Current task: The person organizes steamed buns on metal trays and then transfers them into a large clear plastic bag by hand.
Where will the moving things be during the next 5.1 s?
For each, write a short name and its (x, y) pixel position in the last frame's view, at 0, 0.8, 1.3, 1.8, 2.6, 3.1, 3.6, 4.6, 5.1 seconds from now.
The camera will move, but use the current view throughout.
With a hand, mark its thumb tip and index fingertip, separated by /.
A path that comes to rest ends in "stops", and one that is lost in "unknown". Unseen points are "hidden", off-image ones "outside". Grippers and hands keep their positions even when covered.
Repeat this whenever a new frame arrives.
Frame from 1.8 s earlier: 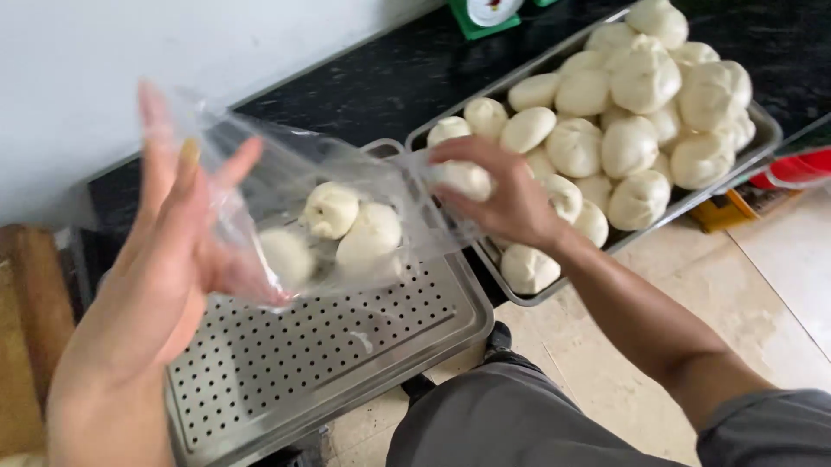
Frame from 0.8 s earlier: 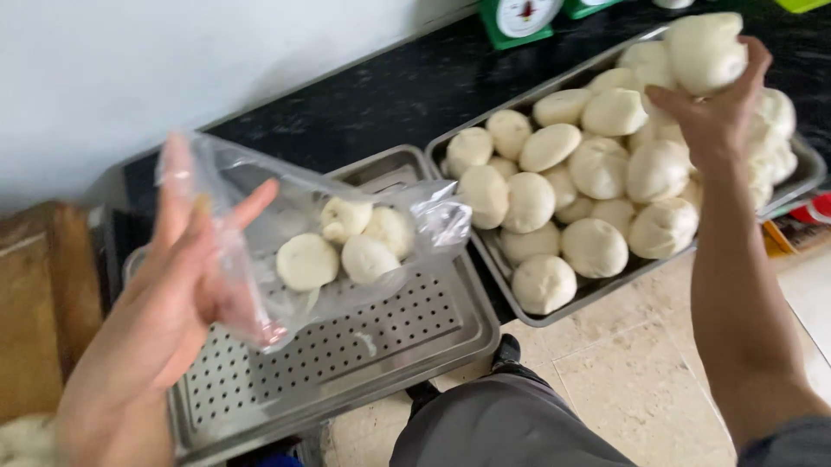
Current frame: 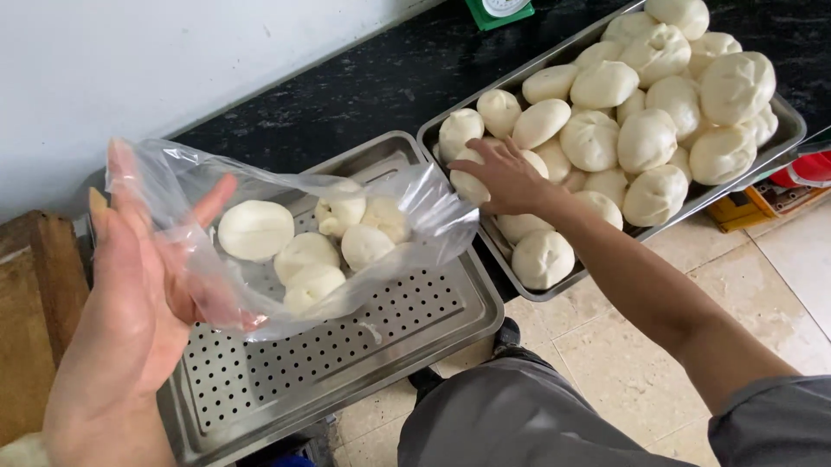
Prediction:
white steamed bun: (470, 178) (511, 113) hidden hidden hidden hidden hidden hidden hidden
white steamed bun: (647, 140) (647, 140) (647, 140) (644, 91) (298, 222) hidden hidden hidden hidden
white steamed bun: (590, 140) (590, 140) (590, 140) (590, 140) (590, 140) (587, 126) (600, 49) (337, 235) (337, 235)
white steamed bun: (499, 112) (499, 112) (499, 112) (499, 112) (499, 112) (499, 112) (499, 112) (499, 112) (497, 83)
left hand: (96, 216)/(111, 153) (140, 252)/(119, 185) (119, 223)/(127, 152) (192, 236)/(172, 148) (163, 225)/(143, 145) (130, 251)/(124, 176) (152, 282)/(120, 210) (92, 296)/(92, 228) (130, 306)/(113, 242)
right hand: (476, 201)/(453, 155) (481, 185)/(529, 88) (481, 107)/(489, 78) (593, 115)/(655, 75) (364, 261)/(352, 156) (560, 148)/(608, 94) (577, 90)/(618, 25) (457, 81)/(453, 49) (475, 97)/(506, 59)

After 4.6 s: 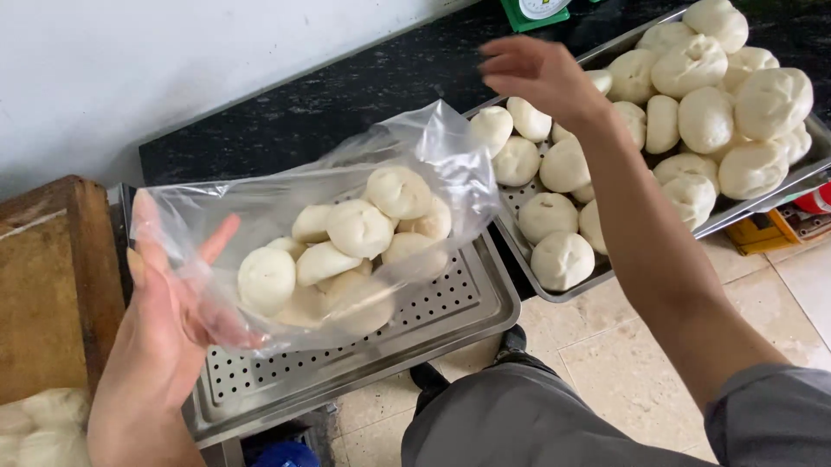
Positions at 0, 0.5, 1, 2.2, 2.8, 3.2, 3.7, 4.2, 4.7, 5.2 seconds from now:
clear plastic bag: (325, 240) (329, 243) (323, 252) (337, 244) (328, 252) (312, 248) (331, 246) (336, 230) (261, 242) (270, 266)
white steamed bun: (528, 117) (526, 94) (486, 95) (375, 303) (375, 303) (375, 303) (375, 303) (375, 303) hidden hidden
white steamed bun: (565, 166) (565, 166) (565, 166) (533, 132) (489, 93) (306, 222) (306, 222) (306, 222) hidden hidden
white steamed bun: (597, 227) (597, 227) (597, 227) (597, 227) (597, 227) (597, 227) (621, 227) (712, 171) (312, 189) (339, 249)
left hand: (135, 264)/(133, 201) (167, 278)/(151, 216) (81, 312)/(146, 224) (162, 275)/(169, 202) (193, 243)/(172, 191) (102, 249)/(140, 185) (158, 186)/(184, 136) (185, 233)/(185, 174) outside/(54, 199) (152, 275)/(137, 225)
right hand: (490, 89)/(488, 58) (503, 106)/(536, 72) (482, 127)/(488, 77) (515, 165)/(534, 113) (431, 181)/(480, 59) (516, 180)/(506, 135) (616, 258)/(618, 208) (651, 208)/(739, 158) (362, 237)/(291, 174) (391, 246)/(344, 251)

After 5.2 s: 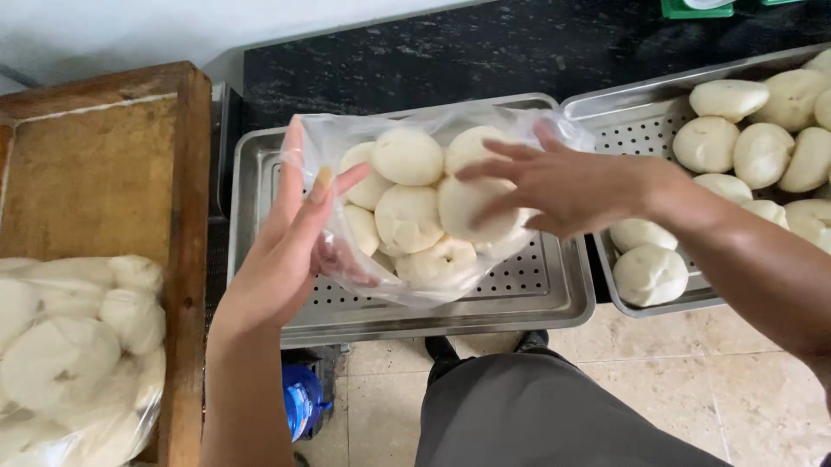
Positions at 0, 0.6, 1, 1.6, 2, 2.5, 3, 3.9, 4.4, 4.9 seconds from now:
clear plastic bag: (415, 208) (424, 217) (380, 175) (407, 171) (415, 181) (435, 171) (433, 173) (452, 170) (457, 164) (468, 165)
white steamed bun: (649, 275) (649, 275) (649, 275) (649, 275) (649, 275) (649, 275) (639, 275) (753, 135) (417, 198) (371, 187)
left hand: (323, 185)/(293, 132) (360, 224)/(279, 146) (247, 175)/(195, 99) (249, 173)/(195, 87) (286, 184)/(241, 103) (313, 183)/(279, 109) (322, 192)/(293, 143) (350, 219)/(287, 111) (341, 192)/(302, 84) (346, 197)/(304, 93)
right hand: (518, 219)/(470, 211) (512, 227)/(504, 216) (483, 33)/(465, 48) (504, 21)/outside (553, 28)/(540, 29) (592, 63)/(588, 61) (621, 265)/(650, 225) (660, 182)/(762, 116) (432, 259)/(401, 176) (382, 223)/(351, 153)

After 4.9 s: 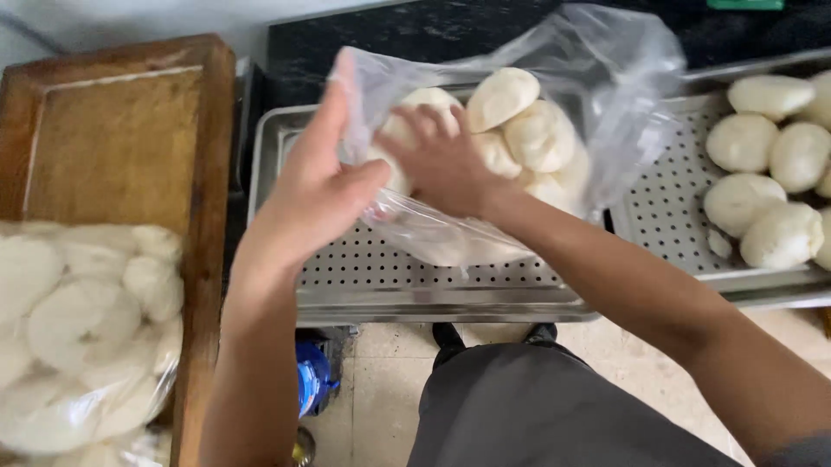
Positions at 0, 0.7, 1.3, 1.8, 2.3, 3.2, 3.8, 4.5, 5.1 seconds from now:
clear plastic bag: (500, 143) (482, 145) (474, 145) (483, 150) (493, 155) (485, 154) (518, 146) (585, 145) (585, 145)
white steamed bun: (396, 162) (380, 164) (412, 137) (404, 138) (404, 138) (404, 138) (404, 138) (404, 138) hidden
white steamed bun: (782, 235) (782, 235) (782, 235) (780, 224) (799, 190) (502, 135) (521, 171) stops
left hand: (375, 168)/(338, 54) (377, 170)/(336, 64) (365, 144)/(346, 75) unknown
right hand: (405, 200)/(378, 124) (405, 207)/(362, 141) (420, 178)/(403, 105) (722, 253)/(811, 193) (725, 211)/(824, 175) (488, 202)/(500, 114) (612, 110)/(631, 34) outside outside

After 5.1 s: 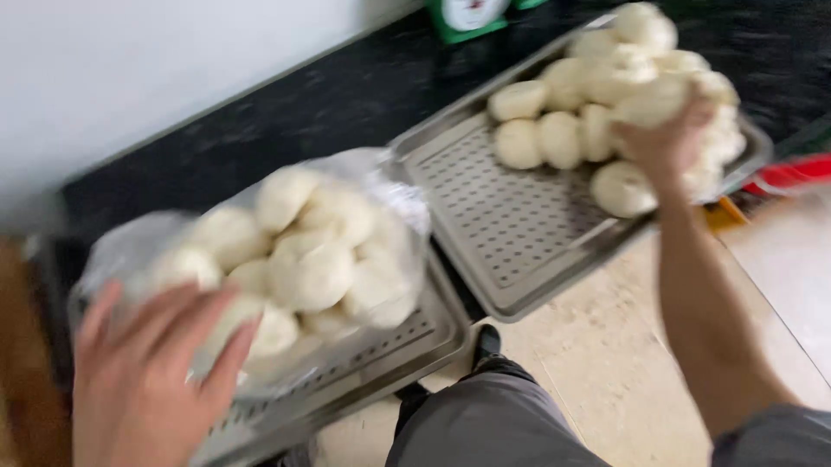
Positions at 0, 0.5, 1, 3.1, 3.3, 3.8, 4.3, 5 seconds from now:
clear plastic bag: (279, 266) (285, 274) (256, 269) (281, 239) (249, 269) (249, 269) (219, 278) (195, 301)
white steamed bun: (656, 104) (496, 52) (167, 238) hidden hidden (204, 241) stops
white steamed bun: hidden hidden (575, 231) hidden hidden (623, 154) (521, 146) (287, 358)
left hand: (240, 336)/(221, 302) (168, 218)/(179, 220) (106, 194)/(109, 193) (367, 132)/(375, 117) (348, 224)/(347, 150) (295, 386)/(286, 324) (277, 419)/(289, 384) (262, 435)/(277, 413)
right hand: (617, 132)/(688, 96) (471, 136)/(488, 52) (209, 279)/(157, 191) (490, 146)/(474, 120) (633, 149)/(670, 117) (593, 184)/(654, 142) (504, 237)/(503, 172) (326, 389)/(257, 338)

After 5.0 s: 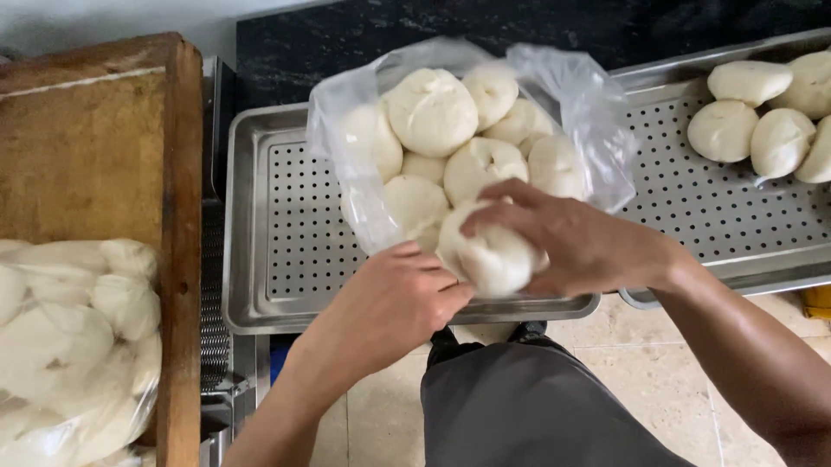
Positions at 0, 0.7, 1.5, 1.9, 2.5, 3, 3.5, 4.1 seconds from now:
clear plastic bag: (461, 156) (487, 157) (478, 165) (495, 168) (478, 164) (467, 148) (469, 168) (492, 167)
white steamed bun: (493, 249) (572, 134) (542, 131) stops
white steamed bun: (818, 153) (818, 153) outside (441, 187) (438, 182) (438, 182) (399, 183) (373, 158)
left hand: (443, 305)/(460, 293) (445, 281)/(460, 263) (333, 185)/(308, 133) (347, 108)/(366, 96) (410, 157)/(357, 65) (325, 87)/(299, 21) (347, 106)/(310, 55) (378, 107)/(325, 48)
right hand: (504, 294)/(464, 219) (565, 173)/(572, 100) outside (452, 233)/(427, 157) (598, 124)/(587, 127) outside (399, 221)/(389, 134) (375, 213)/(347, 147)

